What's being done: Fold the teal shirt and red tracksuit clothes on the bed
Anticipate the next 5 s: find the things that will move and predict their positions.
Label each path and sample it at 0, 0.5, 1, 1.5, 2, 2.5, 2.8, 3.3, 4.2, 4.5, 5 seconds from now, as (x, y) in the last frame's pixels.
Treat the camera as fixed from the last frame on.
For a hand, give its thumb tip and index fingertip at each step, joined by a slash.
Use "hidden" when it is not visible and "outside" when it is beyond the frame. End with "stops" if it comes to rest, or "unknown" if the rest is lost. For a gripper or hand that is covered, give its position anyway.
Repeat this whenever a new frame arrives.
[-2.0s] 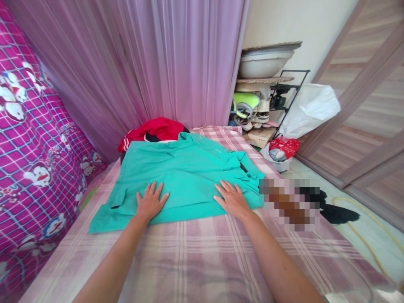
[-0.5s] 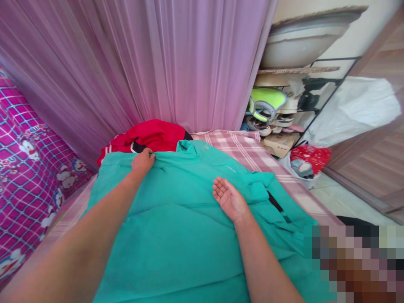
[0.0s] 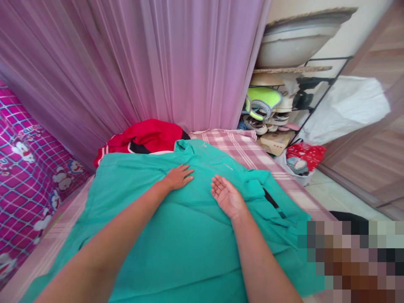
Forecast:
teal shirt: (183, 219) (183, 219) (183, 219) (178, 205) (179, 208) (179, 208) (179, 208) (179, 208) (181, 211) (184, 212) (174, 211)
left hand: (193, 178)/(193, 172) (195, 199)/(192, 186) (196, 201)/(194, 187) unknown
right hand: (219, 178)/(217, 176) (217, 178)/(215, 177) (227, 153)/(231, 152) (226, 154)/(229, 150) (217, 165)/(221, 158) (223, 171)/(226, 163) (211, 167)/(213, 160) (208, 179)/(206, 173) (205, 180)/(203, 175) (209, 180)/(205, 173) (225, 170)/(218, 167)

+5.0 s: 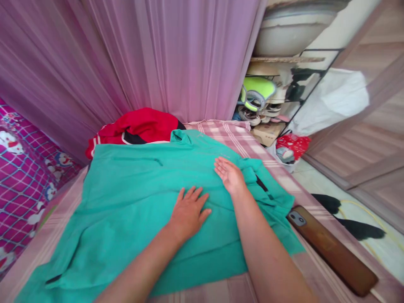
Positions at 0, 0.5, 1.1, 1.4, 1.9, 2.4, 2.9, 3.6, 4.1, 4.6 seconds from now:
left hand: (210, 209)/(209, 195) (210, 218)/(214, 205) (211, 218)/(214, 207) (210, 218)/(214, 206) (211, 218)/(214, 206) (211, 218)/(214, 206) (212, 218)/(214, 207) (210, 219)/(214, 206) (212, 219)/(215, 206) (211, 216)/(211, 196)
right hand: (221, 158)/(214, 156) (223, 196)/(221, 197) (221, 200)/(220, 196) (222, 198)/(219, 195) stops

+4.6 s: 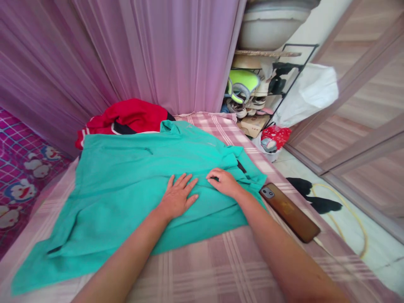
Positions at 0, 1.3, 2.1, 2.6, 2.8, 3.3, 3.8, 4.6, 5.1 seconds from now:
teal shirt: (160, 183) (165, 185) (166, 221) (168, 204) stops
left hand: (198, 196)/(198, 180) (81, 252)/(100, 236) (80, 281)/(108, 253) (148, 220)/(147, 201) stops
right hand: (210, 180)/(207, 181) (238, 203)/(225, 199) (228, 230)/(219, 218) (206, 214)/(202, 199) (219, 208)/(217, 194) stops

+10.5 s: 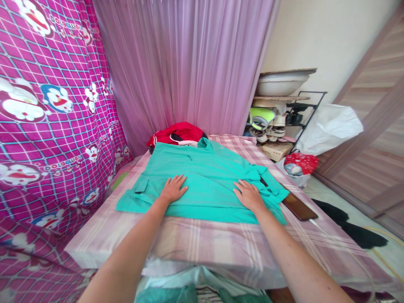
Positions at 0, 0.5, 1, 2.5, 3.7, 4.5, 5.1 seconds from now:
right hand: (235, 189)/(233, 184) (235, 190)/(234, 184) (219, 185)/(220, 184) (230, 189)/(231, 191) (245, 201)/(249, 204) (249, 202)/(251, 205) (206, 188)/(206, 177)

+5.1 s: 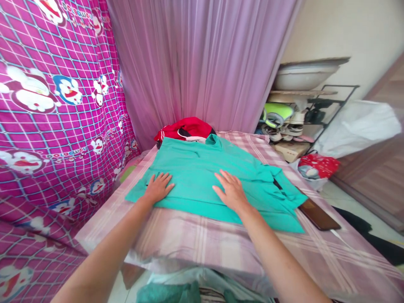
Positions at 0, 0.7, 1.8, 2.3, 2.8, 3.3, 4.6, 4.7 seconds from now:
left hand: (173, 185)/(172, 177) (173, 185)/(172, 177) (187, 181)/(185, 172) (182, 183)/(180, 174) (181, 183)/(180, 174) (182, 181)/(180, 176) (166, 141)/(165, 140) (163, 143)/(162, 144)
right hand: (214, 186)/(214, 175) (240, 201)/(239, 190) (244, 202)/(243, 191) (245, 202)/(244, 191) (244, 202)/(243, 191) (247, 186)/(244, 185) (247, 149)/(247, 151) (251, 147)/(250, 150)

